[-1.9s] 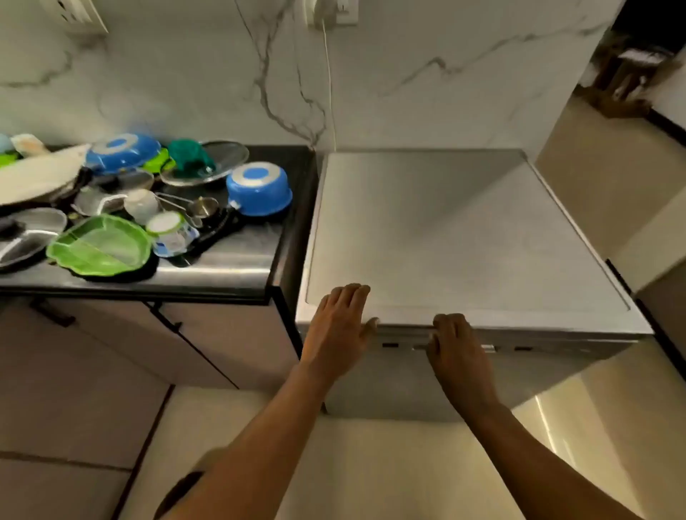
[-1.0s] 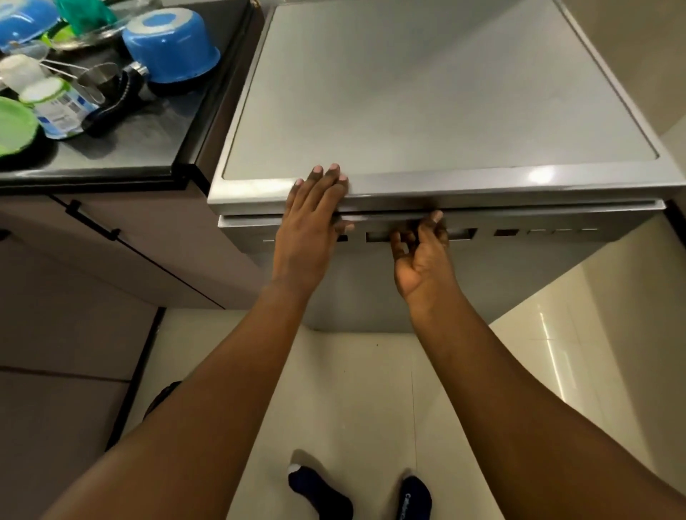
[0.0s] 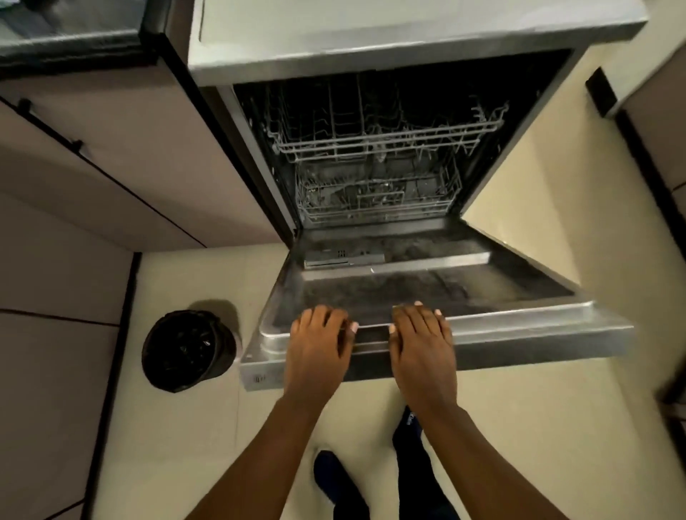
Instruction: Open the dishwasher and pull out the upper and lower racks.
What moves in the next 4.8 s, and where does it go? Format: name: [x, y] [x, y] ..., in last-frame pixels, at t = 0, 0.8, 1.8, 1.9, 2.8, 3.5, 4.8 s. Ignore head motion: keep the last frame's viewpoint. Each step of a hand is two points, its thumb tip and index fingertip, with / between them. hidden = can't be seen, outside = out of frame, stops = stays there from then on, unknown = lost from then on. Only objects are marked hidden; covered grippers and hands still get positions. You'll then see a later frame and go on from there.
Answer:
stainless steel dishwasher door: [413, 295] [393, 326] stops
lower wire dishwasher rack: [375, 191] [375, 191] [375, 191] [375, 191] [377, 190] [386, 261] [391, 304]
upper wire dishwasher rack: [381, 118] hidden hidden hidden hidden hidden [379, 90]
left hand: [352, 326]/[346, 324] [355, 426]/[360, 413] [357, 370]/[362, 359] [355, 323]/[359, 313] [361, 225]/[365, 225] [379, 327]/[378, 327] [339, 163]/[325, 135]
right hand: [396, 328]/[397, 313] [404, 425]/[388, 398] [387, 395]/[382, 379] [387, 334]/[385, 324] [406, 219]/[400, 217] [420, 325]/[416, 321] [416, 160]/[421, 123]

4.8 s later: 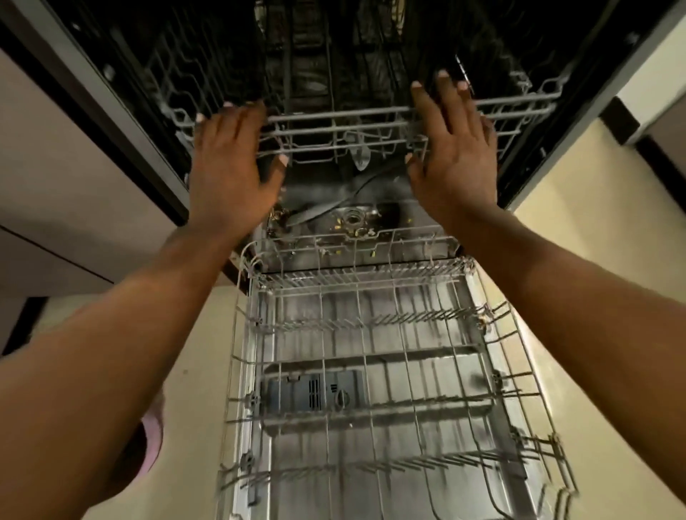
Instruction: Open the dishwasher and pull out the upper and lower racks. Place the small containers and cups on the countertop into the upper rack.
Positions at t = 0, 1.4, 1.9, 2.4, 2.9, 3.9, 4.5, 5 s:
upper wire dishwasher rack: [359, 70] [396, 306] [422, 327] [394, 299] stops
left hand: [281, 154]/[257, 107] outside unknown
right hand: [417, 156]/[427, 87] outside outside unknown

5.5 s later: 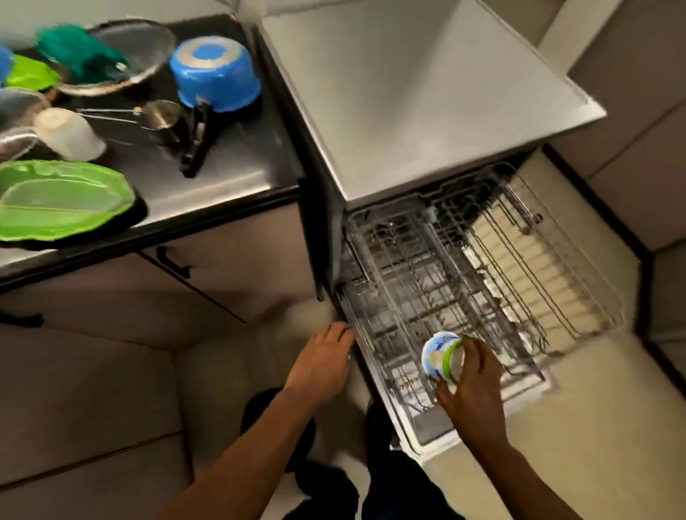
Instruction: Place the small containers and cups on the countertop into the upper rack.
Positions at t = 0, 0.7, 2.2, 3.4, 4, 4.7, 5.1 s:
small white cup with orange print: [68, 134] [68, 134] [68, 134] [63, 126] [361, 306] [414, 318] [415, 318]
left hand: [345, 351]/[355, 321] [400, 363]/[417, 343] [135, 232]/[131, 213] [76, 189]/[45, 177] [295, 298]/[301, 279] [385, 327]/[399, 308] [384, 322]/[405, 304]
right hand: [439, 390]/[463, 342] [455, 387]/[438, 347] [108, 157]/[88, 125] [80, 154]/[59, 93] [357, 332]/[363, 286] [431, 337]/[410, 309] [431, 339]/[406, 305]

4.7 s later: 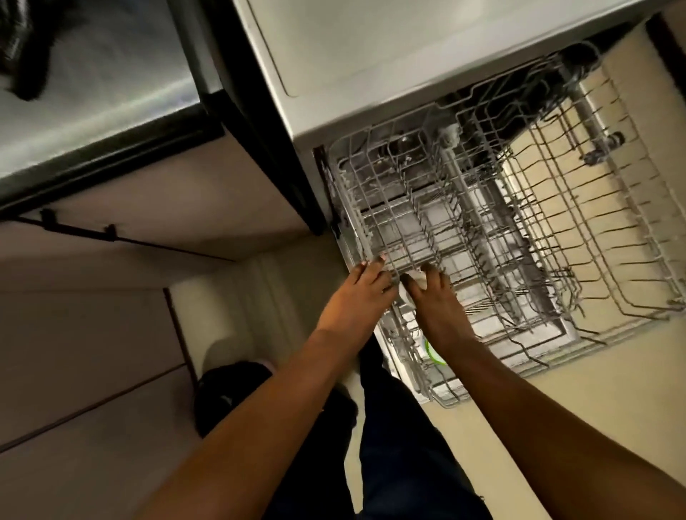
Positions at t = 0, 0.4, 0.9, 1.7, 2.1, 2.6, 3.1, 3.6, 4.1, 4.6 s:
cream mug with red floral pattern: outside outside outside outside outside outside outside outside [232, 379] [419, 263]
left hand: [371, 308]/[392, 282] [369, 302]/[399, 279] [230, 337]/[241, 305] outside outside outside outside outside [153, 325]/[162, 300] [362, 281]/[385, 244]
right hand: [432, 313]/[409, 276] [432, 315]/[404, 271] [318, 320]/[323, 313] outside outside outside outside outside [215, 414]/[226, 324] [406, 289]/[435, 231]

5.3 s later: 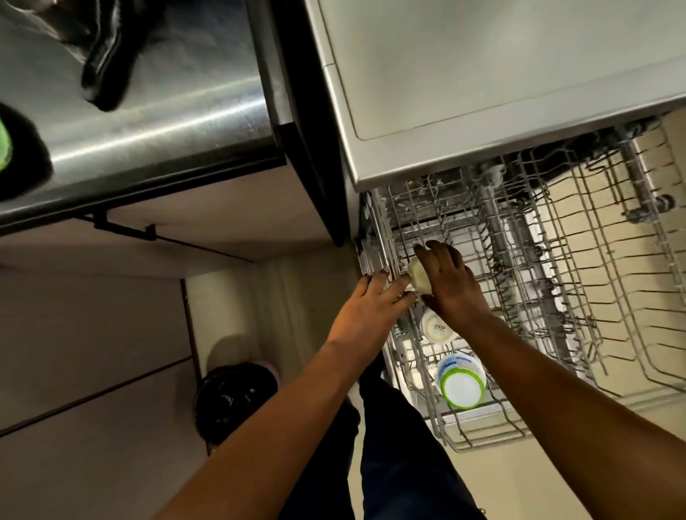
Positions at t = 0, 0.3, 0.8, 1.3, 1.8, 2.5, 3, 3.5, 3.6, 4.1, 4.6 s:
left hand: [381, 312]/[414, 285] [351, 320]/[389, 281] [156, 384]/[145, 344] outside outside outside outside outside outside outside outside
right hand: [427, 304]/[418, 251] [448, 287]/[456, 253] [212, 371]/[200, 354] outside outside outside outside outside outside outside outside

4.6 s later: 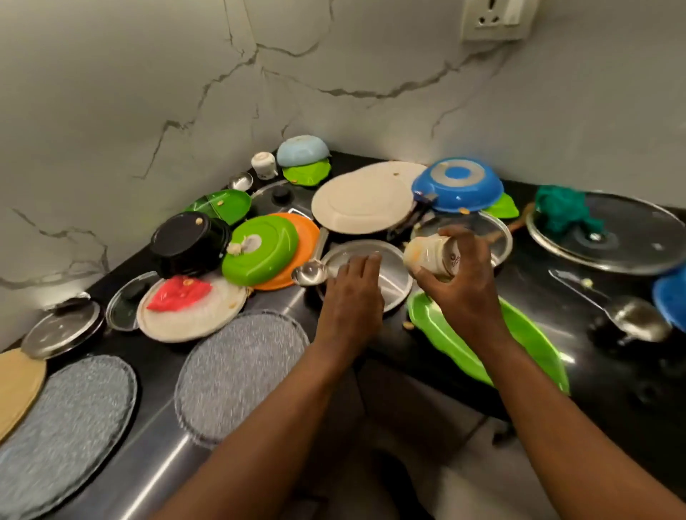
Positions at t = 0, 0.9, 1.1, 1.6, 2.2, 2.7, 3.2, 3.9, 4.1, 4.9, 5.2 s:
small white cup with orange and green print: [431, 256] outside outside outside outside outside hidden hidden hidden hidden hidden
left hand: [375, 295]/[376, 262] outside outside outside outside outside [267, 348]/[259, 329] [259, 205]/[258, 188] [263, 212]/[262, 187] stops
right hand: [413, 271]/[438, 235] outside outside outside outside outside [369, 444]/[366, 424] [288, 173]/[289, 161] [280, 167]/[279, 153] [268, 171]/[257, 151] [261, 165]/[251, 140]

